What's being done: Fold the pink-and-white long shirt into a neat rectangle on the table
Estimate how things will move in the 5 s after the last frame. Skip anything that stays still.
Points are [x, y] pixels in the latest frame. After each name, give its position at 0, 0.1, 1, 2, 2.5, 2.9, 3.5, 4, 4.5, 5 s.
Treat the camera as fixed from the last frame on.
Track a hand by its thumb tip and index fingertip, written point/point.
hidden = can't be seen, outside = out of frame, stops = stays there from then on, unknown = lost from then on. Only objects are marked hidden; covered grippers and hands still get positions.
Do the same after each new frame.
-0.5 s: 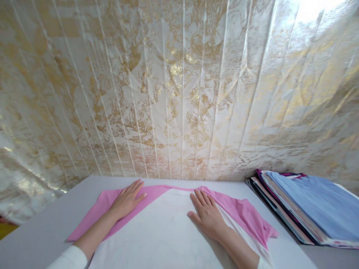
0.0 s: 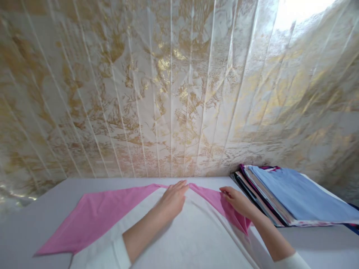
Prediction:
pink-and-white long shirt: [165, 243] [170, 243] [179, 242] [177, 245] [177, 246] [177, 246] [177, 248] [181, 250] [180, 253] [180, 254]
left hand: [182, 195]/[190, 185] [191, 191]/[199, 183] [190, 185]/[194, 189] [193, 183]/[194, 185] [192, 180]/[192, 183] [188, 180]/[190, 182] [191, 179]/[193, 181] [216, 203]/[220, 198] [221, 208]/[220, 195] [217, 204]/[219, 199]
right hand: [225, 194]/[219, 190] [230, 195]/[223, 191] [240, 197]/[246, 198] [250, 193]/[247, 195] [246, 188]/[246, 194] [241, 192]/[242, 193] [245, 192]/[244, 191] [255, 228]/[249, 217] [275, 225]/[263, 226] [249, 223]/[241, 212]

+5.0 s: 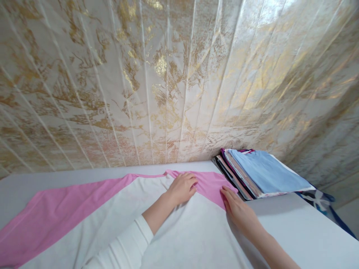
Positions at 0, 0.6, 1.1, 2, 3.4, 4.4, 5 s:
pink-and-white long shirt: [160, 239] [161, 233] [155, 227] [152, 227] [160, 239] [160, 237] [155, 234]
left hand: [197, 188]/[200, 183] [191, 183]/[196, 175] [227, 219]/[219, 195] [230, 227]/[222, 199] [207, 199]/[197, 179] [182, 177]/[184, 169] [156, 211]/[162, 191]
right hand: [225, 201]/[219, 192] [228, 201]/[218, 187] [225, 175]/[221, 178] [222, 167]/[222, 170] [210, 181]/[207, 175] [208, 179]/[211, 170] [208, 179]/[210, 169]

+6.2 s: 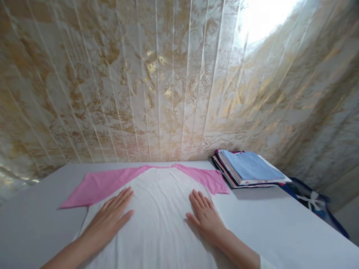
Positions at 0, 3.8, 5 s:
pink-and-white long shirt: [160, 228] [177, 242] [172, 248]
left hand: [131, 212]/[133, 193] outside outside
right hand: [187, 212]/[190, 194] outside outside

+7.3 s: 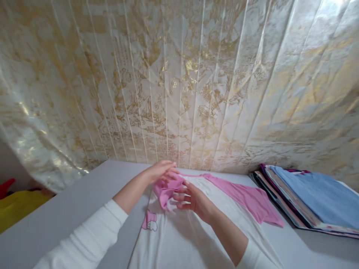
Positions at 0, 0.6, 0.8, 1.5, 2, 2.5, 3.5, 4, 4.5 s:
pink-and-white long shirt: [194, 239] [194, 231] [194, 231] [195, 235] [195, 230] [194, 228] [194, 231] [194, 234] [195, 235]
left hand: [172, 163]/[172, 168] [162, 175]/[163, 175] [167, 169]/[168, 170] [166, 167]/[171, 167] [168, 173]/[174, 171] [166, 171]/[167, 173] [170, 168]/[171, 171] [167, 171]/[170, 173] [166, 168]/[166, 171]
right hand: [185, 183]/[179, 186] [186, 190]/[178, 174] [188, 189]/[184, 172] [196, 198]/[192, 183] [189, 196]/[177, 184] [188, 187]/[177, 178] [192, 191]/[183, 179] [199, 194]/[197, 177] [200, 192]/[199, 177]

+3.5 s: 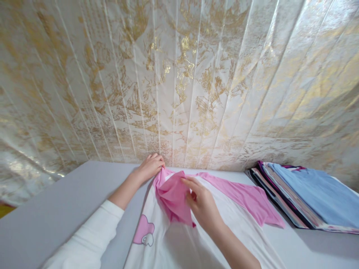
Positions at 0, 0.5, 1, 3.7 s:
pink-and-white long shirt: [191, 242] [191, 242] [191, 243] outside
left hand: [162, 168]/[164, 172] [160, 172]/[162, 174] [158, 168]/[158, 171] outside
right hand: [189, 196]/[178, 183] [195, 197]/[193, 177] [197, 195]/[195, 177] [156, 248]/[143, 227]

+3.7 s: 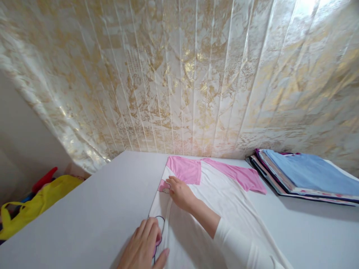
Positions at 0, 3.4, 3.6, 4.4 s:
pink-and-white long shirt: [203, 228] [201, 223] [200, 222] [202, 209]
right hand: [172, 192]/[165, 182] [156, 183]/[161, 170] [179, 185]/[181, 170] [248, 172]/[247, 170]

